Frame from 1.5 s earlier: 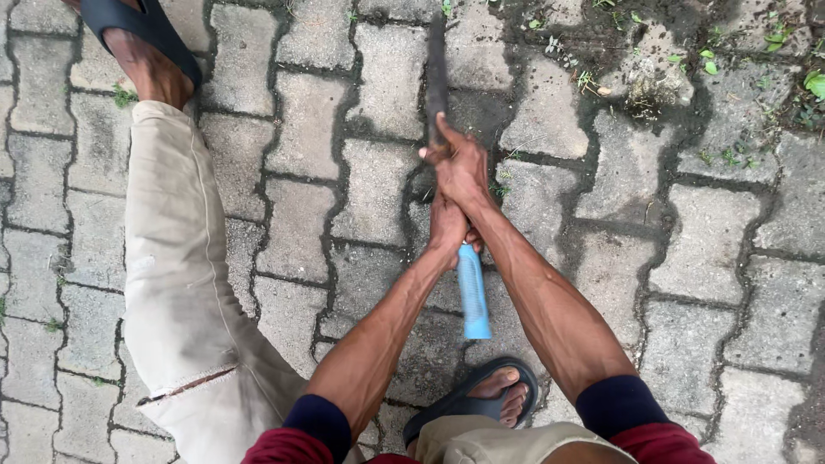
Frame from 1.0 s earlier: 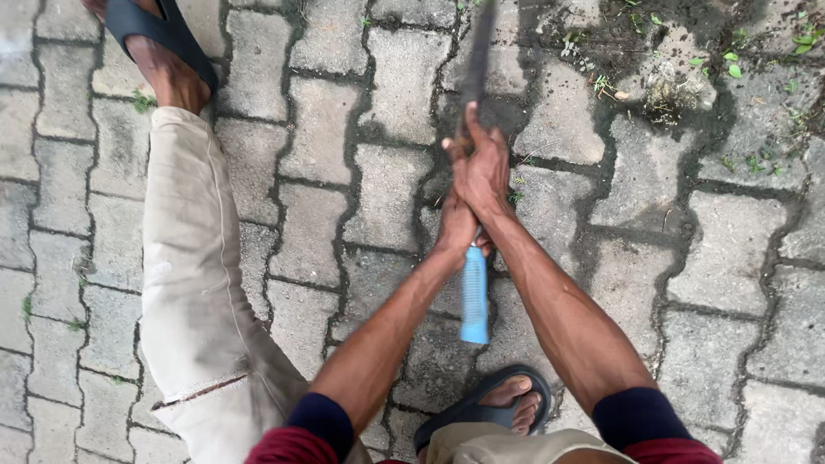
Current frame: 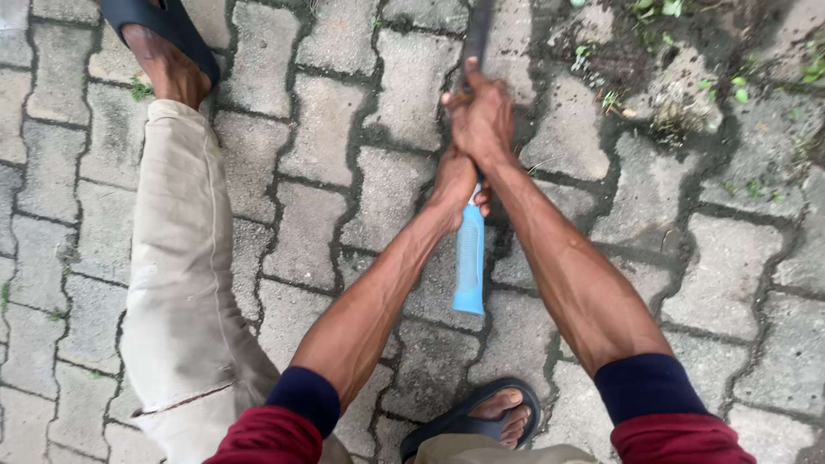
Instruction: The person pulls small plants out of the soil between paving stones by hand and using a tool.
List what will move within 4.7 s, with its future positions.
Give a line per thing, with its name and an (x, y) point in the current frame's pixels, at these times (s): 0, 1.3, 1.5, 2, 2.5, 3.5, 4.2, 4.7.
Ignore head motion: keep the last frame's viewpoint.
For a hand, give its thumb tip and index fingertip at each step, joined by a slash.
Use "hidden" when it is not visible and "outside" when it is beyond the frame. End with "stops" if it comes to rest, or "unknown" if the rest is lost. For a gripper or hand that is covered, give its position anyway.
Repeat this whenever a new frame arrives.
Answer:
metal blade tool with light blue handle: (472, 142) (564, 146) (581, 134) (402, 123) (374, 112) (382, 96) (395, 102) (413, 102)
left hand: (474, 143)/(488, 154) (566, 151)/(562, 155) (587, 144)/(582, 137) (367, 141)/(381, 120) (338, 123)/(360, 100) (351, 100)/(370, 79) (365, 99)/(382, 78) (384, 96)/(400, 80)
right hand: (457, 94)/(471, 65) (583, 95)/(566, 103) (629, 58)/(604, 79) (445, 99)/(432, 98) (418, 98)/(416, 92) (432, 75)/(464, 64) (448, 65)/(479, 44) (466, 75)/(496, 56)

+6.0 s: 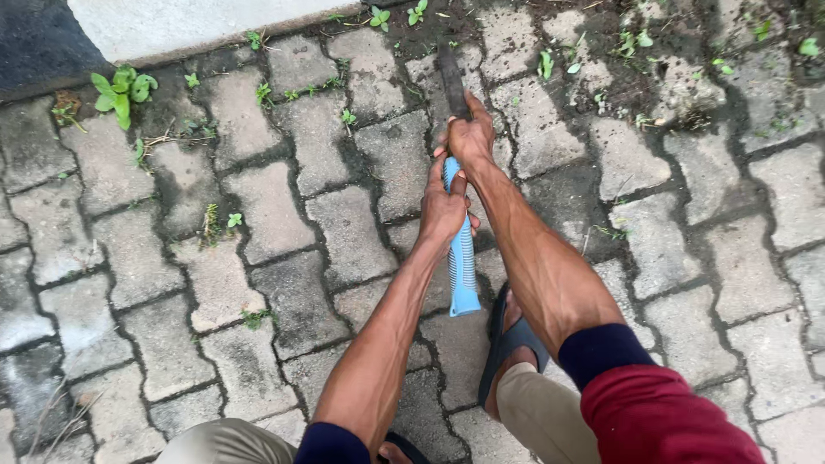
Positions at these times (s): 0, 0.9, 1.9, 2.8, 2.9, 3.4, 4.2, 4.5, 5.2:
metal blade tool with light blue handle: (454, 164) (447, 178) (434, 173) (447, 161) (442, 155) (443, 150) (399, 149) (412, 147) (447, 178)
left hand: (463, 176)/(444, 154) (457, 188)/(432, 165) (439, 185)/(424, 160) (453, 173)/(440, 150) (446, 163)/(431, 144) (449, 160)/(432, 138) (406, 148)/(371, 130) (417, 155)/(402, 140) (454, 189)/(433, 166)
right hand: (463, 121)/(477, 92) (447, 134)/(462, 102) (442, 131)/(456, 103) (450, 122)/(469, 94) (446, 116)/(461, 87) (435, 104)/(450, 72) (389, 114)/(395, 84) (415, 109)/(433, 82) (442, 138)/(454, 104)

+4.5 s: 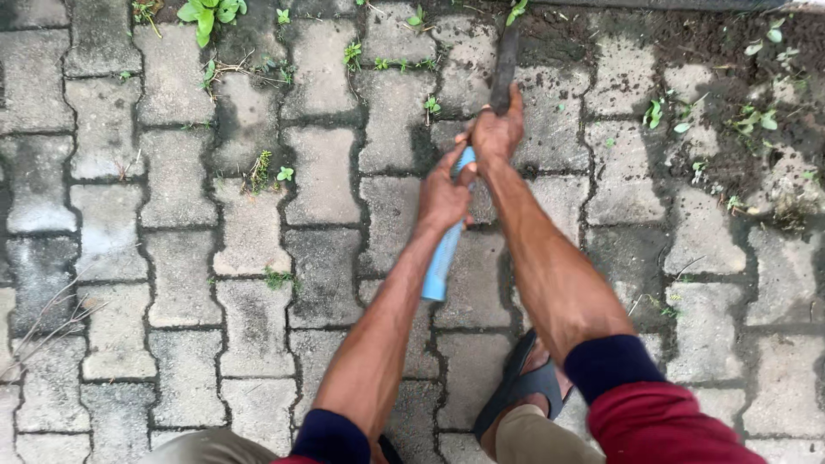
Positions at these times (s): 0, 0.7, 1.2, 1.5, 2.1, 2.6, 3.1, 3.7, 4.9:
metal blade tool with light blue handle: (470, 151) (498, 195) (499, 179) (504, 179) (488, 222) (505, 250) (511, 257) (519, 264) (481, 240)
left hand: (478, 166)/(465, 143) (507, 213)/(490, 181) (506, 196)/(488, 169) (511, 197)/(495, 170) (494, 241)/(476, 214) (504, 276)/(495, 244) (515, 266)/(508, 249) (516, 272)/(512, 258) (491, 271)/(471, 237)
right hand: (483, 110)/(512, 86) (503, 150)/(527, 117) (504, 129)/(527, 100) (516, 131)/(536, 99) (496, 171)/(513, 135) (517, 208)/(538, 172) (519, 207)/(522, 156) (524, 210)/(532, 156) (480, 202)/(501, 180)

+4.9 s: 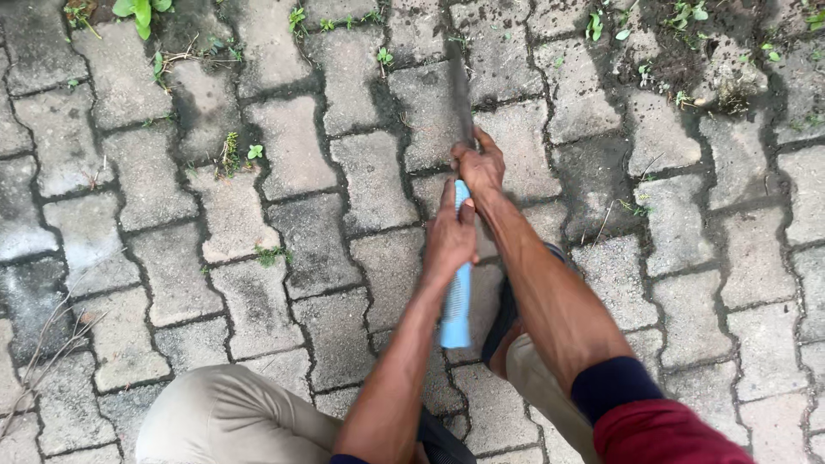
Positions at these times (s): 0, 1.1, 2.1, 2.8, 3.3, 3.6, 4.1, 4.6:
metal blade tool with light blue handle: (462, 180) (432, 185) (439, 262) (437, 258) (427, 240) (430, 229) (420, 230) (415, 221)
left hand: (474, 199)/(451, 174) (443, 215)/(419, 185) (448, 291)/(429, 258) (446, 286)/(429, 254) (435, 264)/(416, 245) (439, 256)/(420, 239) (428, 256)/(410, 238) (427, 246)/(407, 227)
right hand: (455, 149)/(471, 126) (426, 135)/(424, 148) (442, 220)/(436, 229) (445, 212)/(437, 223) (493, 114)/(491, 110) (520, 92)/(514, 89) (508, 77)/(507, 67) (394, 174)/(393, 181)

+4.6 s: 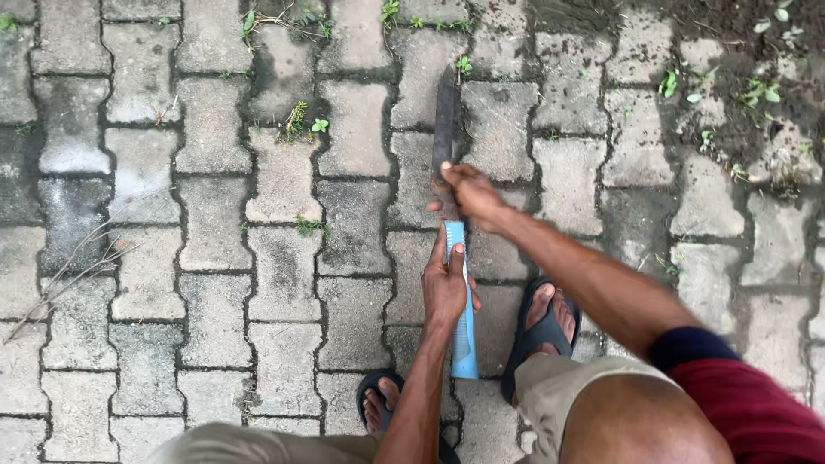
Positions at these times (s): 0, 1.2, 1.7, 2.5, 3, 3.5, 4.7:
metal blade tool with light blue handle: (452, 219) (437, 212) (435, 213) (402, 173) (404, 142) (394, 137) (409, 122)
left hand: (462, 246)/(443, 223) (446, 237)/(427, 212) (440, 244)/(427, 216) (412, 191)/(396, 172) (404, 160)/(401, 143) (401, 150)/(402, 138) (408, 119)/(413, 118)
right hand: (442, 168)/(438, 175) (427, 159)/(425, 174) (434, 171)/(432, 182) (386, 133)/(388, 134) (404, 101)/(395, 108) (376, 96)/(373, 102) (405, 89)/(397, 100)

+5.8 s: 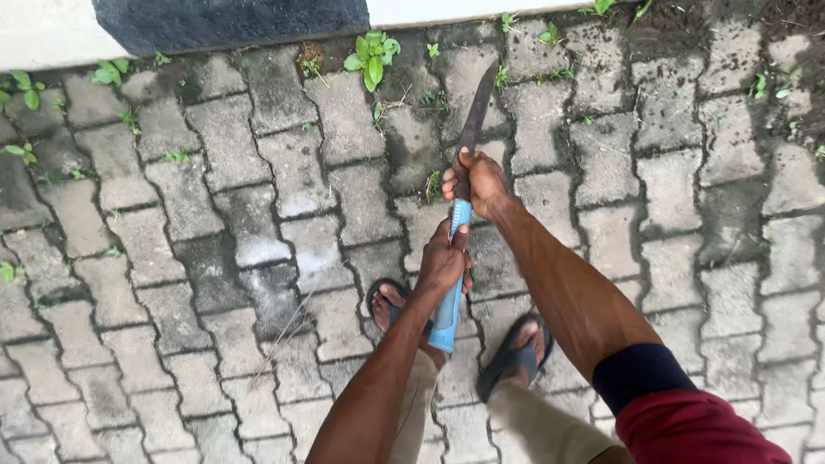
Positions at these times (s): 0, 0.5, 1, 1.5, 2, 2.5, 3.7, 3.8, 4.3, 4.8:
metal blade tool with light blue handle: (462, 201) (446, 196) (459, 208) (492, 193) (448, 200) (455, 183) (543, 166) (540, 164) (513, 162) (466, 154)
left hand: (466, 227)/(464, 222) (449, 226)/(449, 216) (460, 233)/(458, 235) (483, 217)/(484, 206) (462, 230)/(450, 211) (466, 210)/(464, 198) (543, 188)/(541, 190) (539, 192)/(538, 183) (528, 191)/(520, 174) (480, 190)/(471, 168)
right hand: (465, 150)/(461, 161) (441, 150)/(441, 159) (463, 167)/(463, 166) (508, 148)/(502, 152) (432, 153)/(434, 164) (437, 135)/(437, 145) (567, 116)/(556, 119) (557, 112)/(550, 116) (499, 124)/(510, 90) (470, 113)/(481, 78)

